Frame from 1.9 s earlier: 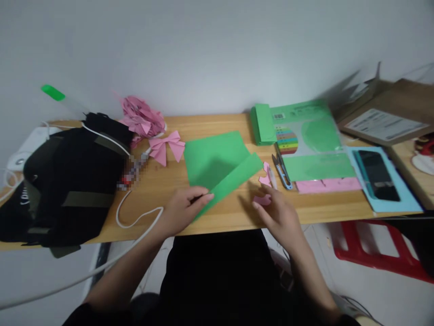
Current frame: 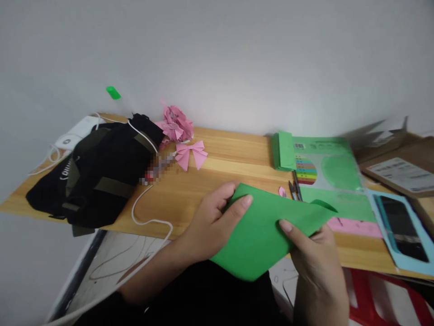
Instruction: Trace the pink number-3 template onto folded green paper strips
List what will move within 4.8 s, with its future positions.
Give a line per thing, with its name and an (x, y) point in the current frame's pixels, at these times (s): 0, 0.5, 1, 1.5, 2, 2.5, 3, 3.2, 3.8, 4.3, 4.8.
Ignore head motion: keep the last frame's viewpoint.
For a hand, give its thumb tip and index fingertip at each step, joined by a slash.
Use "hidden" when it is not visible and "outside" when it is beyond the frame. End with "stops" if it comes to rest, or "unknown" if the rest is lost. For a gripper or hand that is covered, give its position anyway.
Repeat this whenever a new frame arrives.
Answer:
green paper sheet: (266, 230) (271, 231) (272, 232) (273, 232) (274, 234) stops
left hand: (251, 197)/(245, 210) (255, 196)/(251, 214) (258, 198)/(255, 213) (257, 199)/(248, 217) (256, 202)/(262, 210) (259, 205)/(274, 208) (261, 207)/(278, 206) (260, 207)/(275, 204) (260, 207)/(276, 204) (261, 207)/(277, 202) (258, 208)/(274, 188)
right hand: (282, 217)/(285, 211) (282, 218)/(290, 197) (285, 219)/(291, 194) (285, 221)/(293, 200) (286, 225)/(295, 203) stops

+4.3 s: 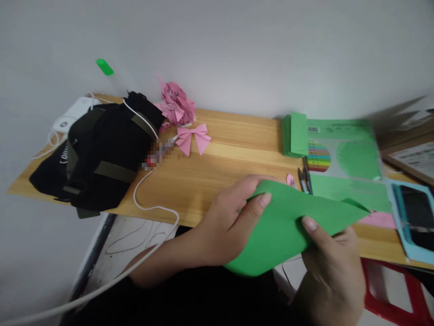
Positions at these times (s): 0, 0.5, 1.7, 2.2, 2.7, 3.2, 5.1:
green paper sheet: (285, 225) (284, 225) (299, 237) (284, 249) (278, 251) (275, 250) (297, 235)
left hand: (271, 194)/(291, 189) (268, 196)/(290, 172) (273, 208)/(289, 157) (274, 221)/(315, 173) (271, 219)/(313, 170) (275, 220)/(312, 180) (285, 214)/(293, 225)

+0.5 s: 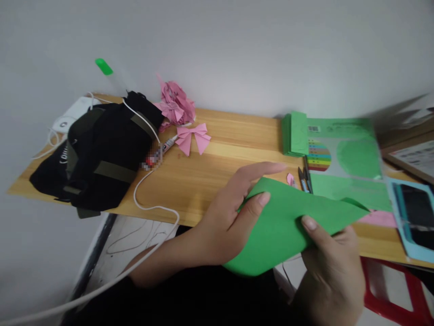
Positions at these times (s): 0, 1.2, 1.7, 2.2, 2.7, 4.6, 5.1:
green paper sheet: (284, 225) (298, 236) (283, 248) (277, 250) (275, 249) (297, 234) (297, 238)
left hand: (267, 195)/(289, 171) (273, 207)/(288, 156) (273, 220)/(314, 172) (270, 218)/(313, 169) (275, 219)/(312, 179) (285, 213)/(293, 224) (287, 215)/(294, 222)

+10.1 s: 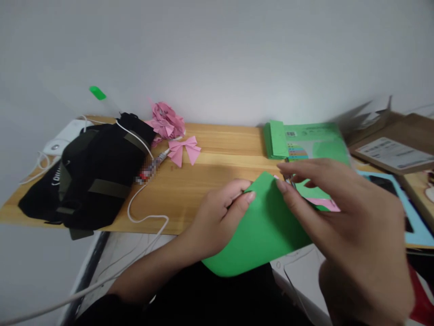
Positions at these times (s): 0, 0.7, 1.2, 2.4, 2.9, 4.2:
green paper sheet: (263, 226) (264, 230) (262, 228) (241, 214) (222, 200) (225, 207)
left hand: (251, 194)/(258, 202) (254, 195)/(259, 204) (254, 196)/(259, 202) (236, 197)/(240, 200) (233, 247)/(236, 229) (227, 211)/(224, 188)
right hand: (283, 185)/(279, 172) (279, 185)/(267, 175) (278, 186)/(268, 183) (270, 184)/(288, 180) (251, 238)/(252, 244) (248, 238)/(246, 253)

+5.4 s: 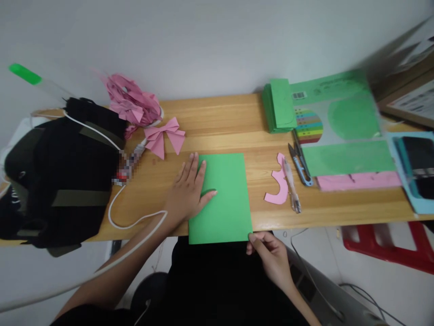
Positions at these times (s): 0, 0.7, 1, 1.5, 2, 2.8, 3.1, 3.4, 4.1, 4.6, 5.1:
left hand: (215, 191)/(205, 161) (201, 175)/(200, 161) (197, 173)/(199, 163) (194, 178)/(195, 162) (198, 184)/(194, 161) (242, 214)/(214, 177) (227, 203)/(205, 172) (195, 185)/(193, 167) (190, 183)/(194, 168) (191, 183)/(193, 166) (187, 188)/(198, 175)
right hand: (249, 234)/(250, 248) (249, 236)/(250, 248) (248, 237)/(251, 249) (248, 237)/(251, 248) (247, 236)/(252, 248) (247, 236)/(252, 247) (247, 236)/(251, 246) (248, 236)/(252, 247) (244, 216)/(237, 214) (199, 172)/(192, 160) (201, 166)/(192, 155)

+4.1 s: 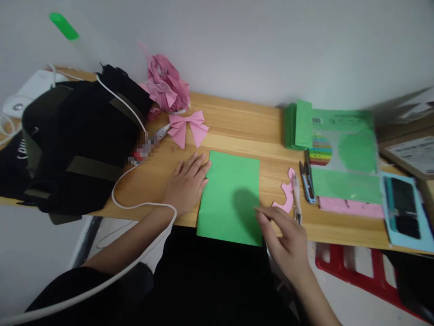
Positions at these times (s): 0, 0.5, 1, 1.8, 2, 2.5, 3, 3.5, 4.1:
green paper sheet: (231, 197) (229, 199) (230, 198) (229, 197) (231, 197) (233, 198) (235, 203) (233, 193) (233, 180)
left hand: (205, 178)/(210, 164) (205, 178)/(210, 162) (201, 182)/(212, 172) (193, 231)/(204, 234) (193, 230)/(201, 237) (192, 237)/(199, 240) (205, 237)/(207, 239) (211, 199)/(209, 180) (202, 198)/(208, 188)
right hand: (259, 218)/(251, 216) (214, 169)/(208, 156) (217, 163)/(209, 151) (216, 163)/(209, 150) (215, 163)/(209, 150) (216, 163)/(209, 148) (233, 252)/(234, 241) (229, 200)/(241, 195) (228, 176)/(241, 176)

